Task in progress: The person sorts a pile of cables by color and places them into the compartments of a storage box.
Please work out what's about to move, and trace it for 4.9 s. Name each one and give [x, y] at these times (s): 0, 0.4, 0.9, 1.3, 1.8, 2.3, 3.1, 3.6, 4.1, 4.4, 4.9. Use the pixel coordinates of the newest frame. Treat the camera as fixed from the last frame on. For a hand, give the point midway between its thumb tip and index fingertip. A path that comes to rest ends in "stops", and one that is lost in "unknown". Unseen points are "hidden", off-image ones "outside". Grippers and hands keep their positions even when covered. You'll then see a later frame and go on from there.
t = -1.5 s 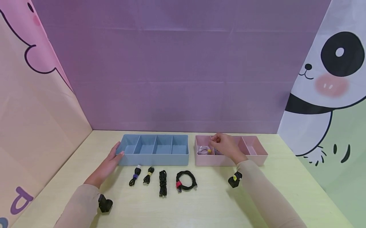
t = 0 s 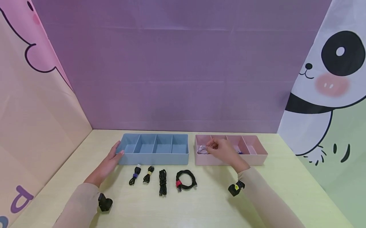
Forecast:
right hand: [201, 147] [198, 150] [194, 154] [190, 158] [185, 165] [182, 170] [183, 172] [183, 171] [182, 172] [181, 171] [181, 167]

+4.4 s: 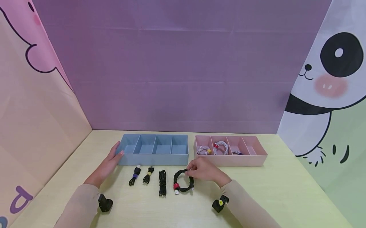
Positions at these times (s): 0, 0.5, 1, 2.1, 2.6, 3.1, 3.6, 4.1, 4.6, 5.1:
black coiled cable with red tie: [184, 181] [183, 177] [184, 172] [184, 160] [185, 154] [184, 148] [183, 143] [181, 144] [180, 143] [179, 148]
right hand: [181, 172] [181, 167] [181, 163] [181, 152] [183, 146] [182, 141] [182, 137] [179, 137] stops

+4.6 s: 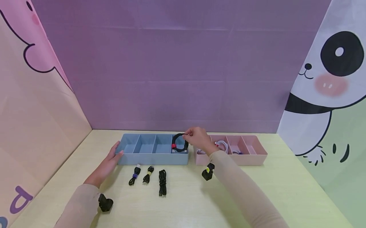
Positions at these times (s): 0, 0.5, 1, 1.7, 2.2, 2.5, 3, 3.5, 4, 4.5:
right hand: [178, 136] [178, 137] [178, 139] [177, 143] [173, 147] [172, 150] [167, 158] [163, 169] [161, 177] [160, 182]

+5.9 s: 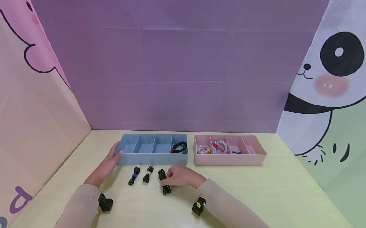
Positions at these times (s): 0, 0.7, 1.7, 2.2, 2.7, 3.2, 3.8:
long black cable bundle: [164, 182] [164, 180] [163, 173] [163, 165] [164, 160] [162, 153] [162, 145]
right hand: [163, 181] [161, 180] [160, 173] [159, 166] [160, 161] [158, 153] [158, 146]

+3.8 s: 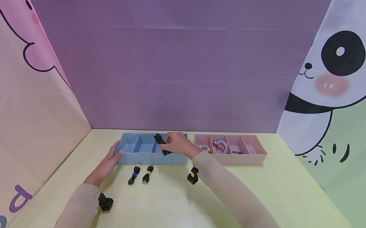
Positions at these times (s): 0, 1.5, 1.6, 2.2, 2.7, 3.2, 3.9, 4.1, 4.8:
right hand: [158, 145] [159, 141] [159, 141] [160, 143] [159, 144] [155, 146] [148, 153] [147, 156] [142, 166]

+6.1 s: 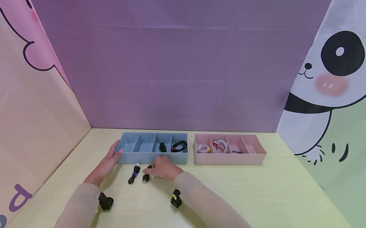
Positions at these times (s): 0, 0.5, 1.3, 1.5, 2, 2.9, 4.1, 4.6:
small black cable with yellow tie: [148, 174] [149, 175] [150, 174] [149, 174] [150, 173] [147, 169] [146, 161] [146, 157]
right hand: [147, 171] [146, 174] [145, 174] [145, 174] [145, 173] [143, 169] [143, 161] [143, 158]

